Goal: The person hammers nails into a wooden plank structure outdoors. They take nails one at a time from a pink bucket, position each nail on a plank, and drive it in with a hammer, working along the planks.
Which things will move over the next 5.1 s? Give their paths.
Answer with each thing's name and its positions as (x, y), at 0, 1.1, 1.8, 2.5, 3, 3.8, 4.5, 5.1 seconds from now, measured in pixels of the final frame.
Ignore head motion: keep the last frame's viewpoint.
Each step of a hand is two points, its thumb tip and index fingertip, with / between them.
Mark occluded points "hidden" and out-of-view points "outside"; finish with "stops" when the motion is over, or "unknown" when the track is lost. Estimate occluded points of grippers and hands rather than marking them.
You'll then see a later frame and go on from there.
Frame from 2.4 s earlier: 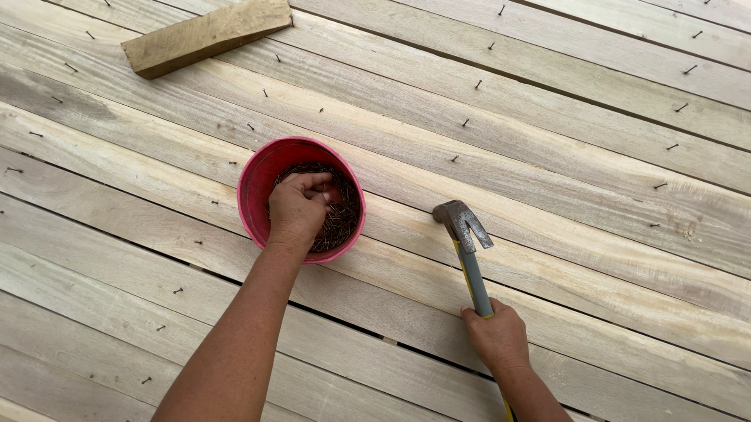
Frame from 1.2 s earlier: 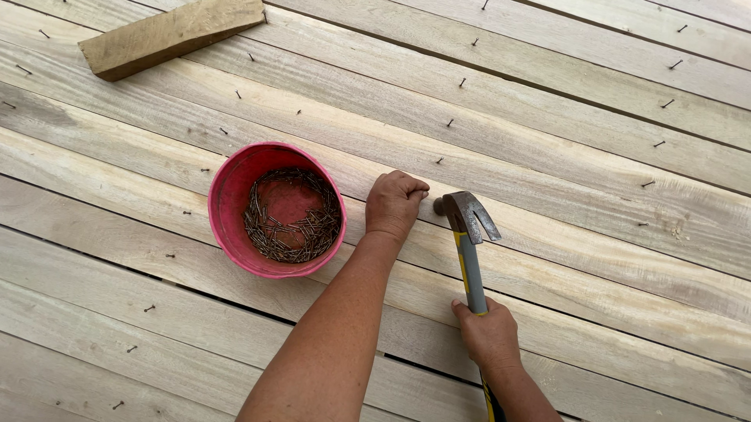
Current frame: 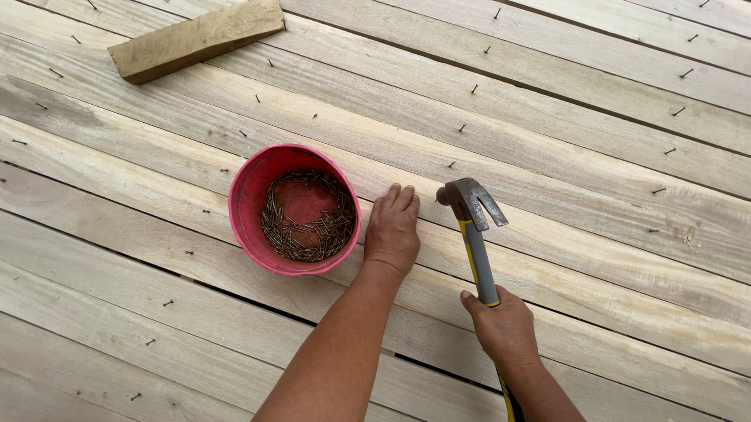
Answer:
claw hammer with grey and yellow handle: (481, 264) (476, 249) (479, 250) (479, 266) (484, 269) (487, 281) stops
small metal nail: hidden hidden hidden hidden hidden (345, 201) (331, 193) (416, 203)
left hand: (407, 218)/(416, 194) (409, 223)/(418, 194) (410, 220)/(417, 194) (338, 188)/(339, 169) (346, 224)/(352, 205) (343, 203)/(347, 198) (332, 201)/(341, 188) (412, 209)/(411, 205)
right hand: (462, 292)/(471, 312) (469, 290)/(483, 300) (467, 283)/(478, 293) (458, 293)/(470, 313) (463, 295)/(474, 317) (466, 310)/(475, 329) stops

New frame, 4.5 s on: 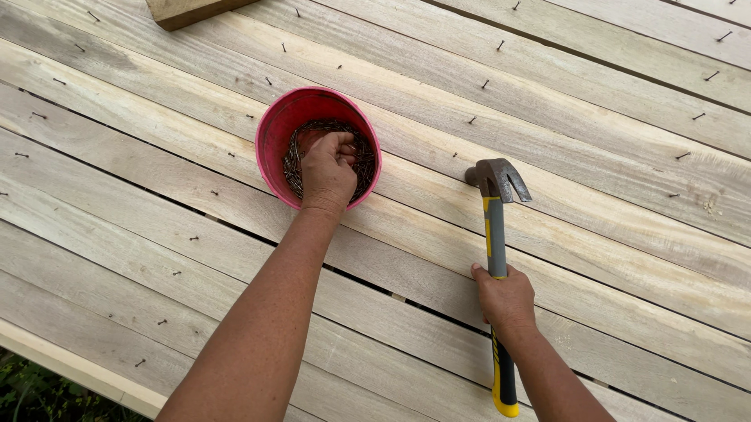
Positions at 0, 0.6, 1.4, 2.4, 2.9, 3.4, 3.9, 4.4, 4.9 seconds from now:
claw hammer with grey and yellow handle: (496, 244) (496, 242) (500, 242) (497, 259) (488, 258) (486, 252) (490, 257) stops
small metal nail: (346, 144) (429, 152) (440, 193) stops
left hand: (347, 151)/(356, 140) (425, 157)/(424, 154) (441, 193)/(441, 191) (443, 194)/(442, 191) (409, 200)/(419, 188) (415, 208)/(414, 189) stops
right hand: (473, 266)/(482, 287) (474, 267)/(483, 288) (479, 268)/(488, 289) (473, 280)/(482, 301) (473, 285)/(484, 299) (475, 283)/(488, 294) (474, 284)/(483, 299) (469, 278)/(482, 298) (466, 278)/(478, 301)

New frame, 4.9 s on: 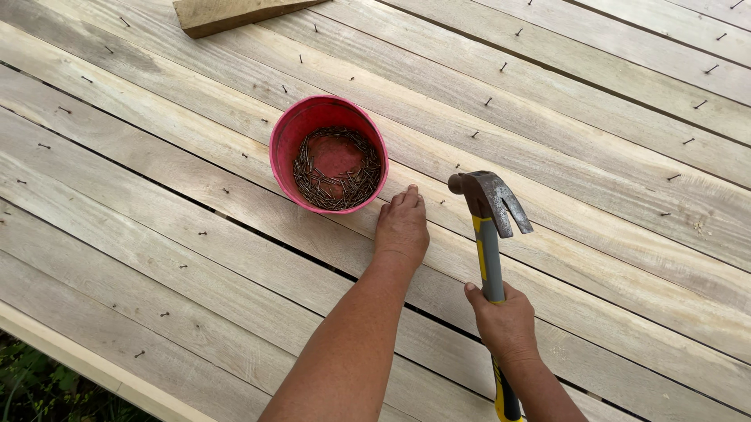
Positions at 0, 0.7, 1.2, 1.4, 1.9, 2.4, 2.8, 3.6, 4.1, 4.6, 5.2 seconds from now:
claw hammer with grey and yellow handle: (490, 264) (488, 263) (487, 265) (487, 265) (488, 265) (488, 264) (488, 275) (475, 298) (476, 299) (471, 301) (473, 295)
small metal nail: hidden hidden hidden hidden (361, 174) (359, 178) (413, 186) (423, 235) stops
left hand: (415, 218)/(417, 196) (364, 194)/(347, 161) (360, 194)/(362, 183) (360, 187)/(365, 182) (362, 173)/(364, 171) (353, 176)/(356, 156) (411, 182)/(418, 182) (423, 231)/(422, 230) (426, 238)/(424, 237) (427, 240)/(423, 239) (394, 246)/(402, 238)
right hand: (465, 285)/(476, 308) (468, 288)/(479, 304) (471, 292)/(480, 307) (471, 291)/(479, 307) (471, 290)/(481, 304) (470, 290)/(479, 307) (466, 302)/(478, 325) (458, 323)/(468, 347) (458, 323)/(467, 347) (455, 324)/(463, 342) (457, 319)/(467, 337)

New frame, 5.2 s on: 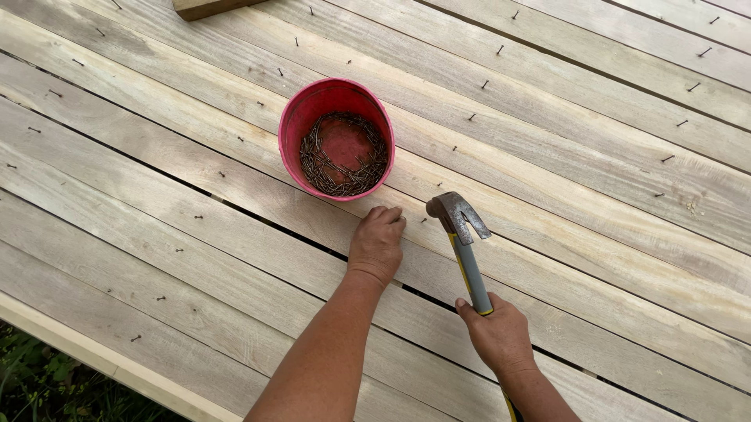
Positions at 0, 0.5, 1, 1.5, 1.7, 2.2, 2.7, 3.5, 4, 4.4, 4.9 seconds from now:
claw hammer with grey and yellow handle: (473, 277) (466, 278) (468, 272) (465, 275) (480, 275) (475, 279) (466, 267) (465, 272) (470, 305) (462, 315) (455, 321)
pink bucket of nails: (337, 140) (337, 140) (337, 140) (337, 140) (337, 140) (337, 140) (335, 136) (331, 197) stops
small metal nail: hidden hidden hidden hidden hidden hidden hidden hidden (365, 206) (361, 205) (408, 267)
left hand: (394, 230)/(402, 222) (396, 229)/(404, 224) (395, 229)/(403, 220) (394, 230)/(403, 219) (393, 231)/(402, 220) (394, 231)/(403, 220) (359, 189)/(368, 180) (363, 219)/(378, 207) (363, 206)/(368, 202) (359, 205)/(362, 205) (406, 264)/(409, 260)
right hand: (457, 300)/(467, 319) (449, 301)/(461, 322) (447, 300)/(461, 320) (450, 301)/(464, 322) (454, 300)/(469, 323) (452, 305)/(465, 327) (450, 294)/(460, 314) (449, 297)/(460, 314) (447, 330)/(455, 351) (438, 343)/(447, 363) (437, 348)/(448, 368)

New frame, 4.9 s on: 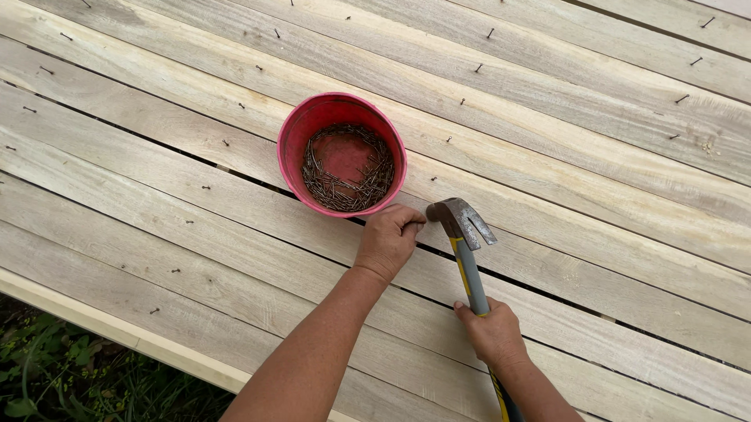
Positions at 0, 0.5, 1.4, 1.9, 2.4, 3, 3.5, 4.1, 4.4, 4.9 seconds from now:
left hand: (420, 221)/(423, 217) (416, 210)/(416, 206) (422, 216)/(420, 213) (404, 222)/(405, 220) (402, 226)/(405, 221) (401, 223)/(406, 219) (404, 229)/(404, 219) (415, 225)/(420, 222) (385, 181)/(388, 158) (372, 200)/(386, 171)
right hand: (455, 304)/(466, 323) (458, 304)/(467, 325) (460, 305)/(470, 320) (457, 300)/(470, 313) (452, 305)/(463, 320) (457, 301)/(469, 317) (457, 299)/(469, 319) (461, 295)/(473, 317) (461, 291)/(473, 310) (463, 291)/(473, 310)

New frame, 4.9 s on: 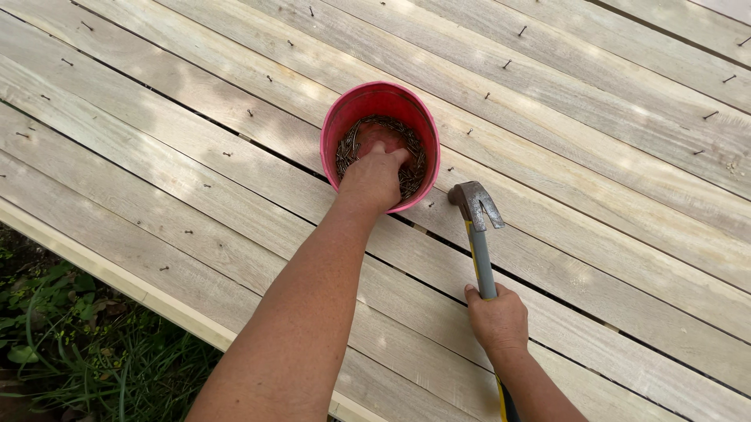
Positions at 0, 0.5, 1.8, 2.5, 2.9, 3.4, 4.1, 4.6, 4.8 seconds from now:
claw hammer with grey and yellow handle: (481, 263) (481, 259) (485, 267) (487, 267) (486, 267) (479, 293) (466, 299) stops
left hand: (387, 186)/(405, 160) (385, 176)/(385, 173) (387, 171)/(389, 165) (372, 188)/(381, 181) (367, 184)/(374, 183) (374, 175)/(378, 177) (382, 179)/(393, 168) (389, 170)/(391, 171) (377, 179)/(387, 171)
right hand: (468, 287)/(476, 307) (469, 286)/(476, 310) (471, 291)/(482, 300) (471, 291)/(482, 301) (463, 293)/(473, 312) (457, 321)/(468, 341) (449, 324)/(454, 345) (447, 325)/(450, 338) (446, 324)/(453, 335)

